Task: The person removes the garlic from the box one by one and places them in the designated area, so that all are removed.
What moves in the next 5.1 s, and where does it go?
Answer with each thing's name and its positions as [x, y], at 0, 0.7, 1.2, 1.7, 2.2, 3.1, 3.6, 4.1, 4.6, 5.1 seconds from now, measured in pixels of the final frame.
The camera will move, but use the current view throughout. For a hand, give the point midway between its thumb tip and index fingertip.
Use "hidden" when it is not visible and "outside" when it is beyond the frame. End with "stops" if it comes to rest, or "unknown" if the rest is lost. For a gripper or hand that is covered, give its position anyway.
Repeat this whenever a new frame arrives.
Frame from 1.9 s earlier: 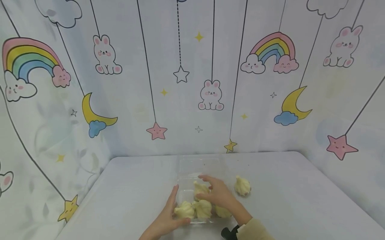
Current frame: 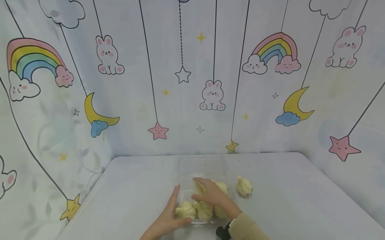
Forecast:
pale yellow garlic bulb: [201, 189] [199, 188] [199, 187] [199, 185] [202, 184] [209, 180] [219, 178] [231, 177] [243, 176] [252, 177]
right hand: [194, 188] [195, 188] [196, 186] [197, 184] [199, 181] [207, 177] [217, 175] [230, 174] [242, 173] [251, 174]

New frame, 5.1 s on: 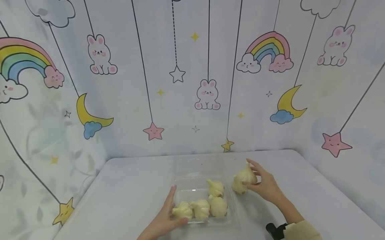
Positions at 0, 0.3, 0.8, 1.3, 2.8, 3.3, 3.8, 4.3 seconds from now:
pale yellow garlic bulb: [247, 175] [253, 174] [257, 175] [257, 178] [255, 182] stops
right hand: [246, 172] [253, 171] [257, 172] [256, 175] [255, 177] [252, 173] [244, 172] [237, 173]

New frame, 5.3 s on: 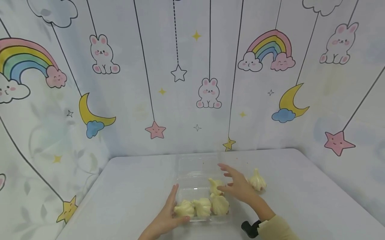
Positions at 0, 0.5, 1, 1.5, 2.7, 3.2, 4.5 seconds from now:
pale yellow garlic bulb: [217, 187] [217, 187] [217, 187] [215, 185] [215, 184] [216, 182] [230, 174]
right hand: [218, 177] [213, 180] [212, 182] [209, 183] [210, 182] [213, 181] [229, 171]

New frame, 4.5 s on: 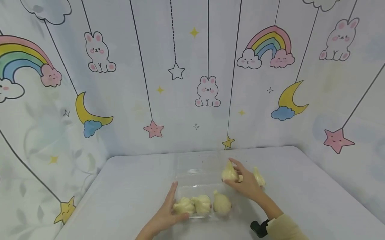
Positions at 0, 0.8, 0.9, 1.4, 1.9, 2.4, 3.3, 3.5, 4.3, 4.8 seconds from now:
pale yellow garlic bulb: [229, 173] [248, 171] [250, 171] [261, 170] [268, 169] [273, 171] [273, 177] [272, 177] [271, 179] [273, 180]
right hand: [228, 171] [248, 167] [249, 167] [260, 166] [268, 165] [274, 168] [272, 175] [272, 176] [270, 175] [271, 171]

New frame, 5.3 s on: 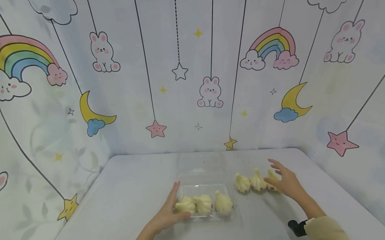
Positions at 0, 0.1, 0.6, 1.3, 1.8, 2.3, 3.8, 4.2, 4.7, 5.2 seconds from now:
right hand: [268, 170] [266, 170] [250, 172] [227, 175] [212, 178] [196, 184] [184, 205] [183, 207] [183, 207] [186, 202]

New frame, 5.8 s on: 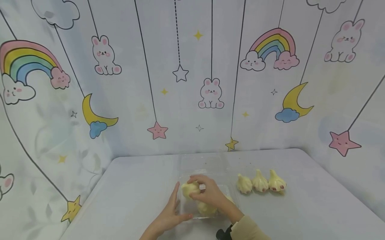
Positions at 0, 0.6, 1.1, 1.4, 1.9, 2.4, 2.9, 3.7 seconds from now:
pale yellow garlic bulb: [191, 190] [196, 187] [206, 185] [212, 181] [225, 176] [238, 177] [246, 179] [251, 186]
right hand: [190, 191] [195, 186] [205, 182] [212, 180] [226, 173] [239, 172] [247, 173] [251, 184]

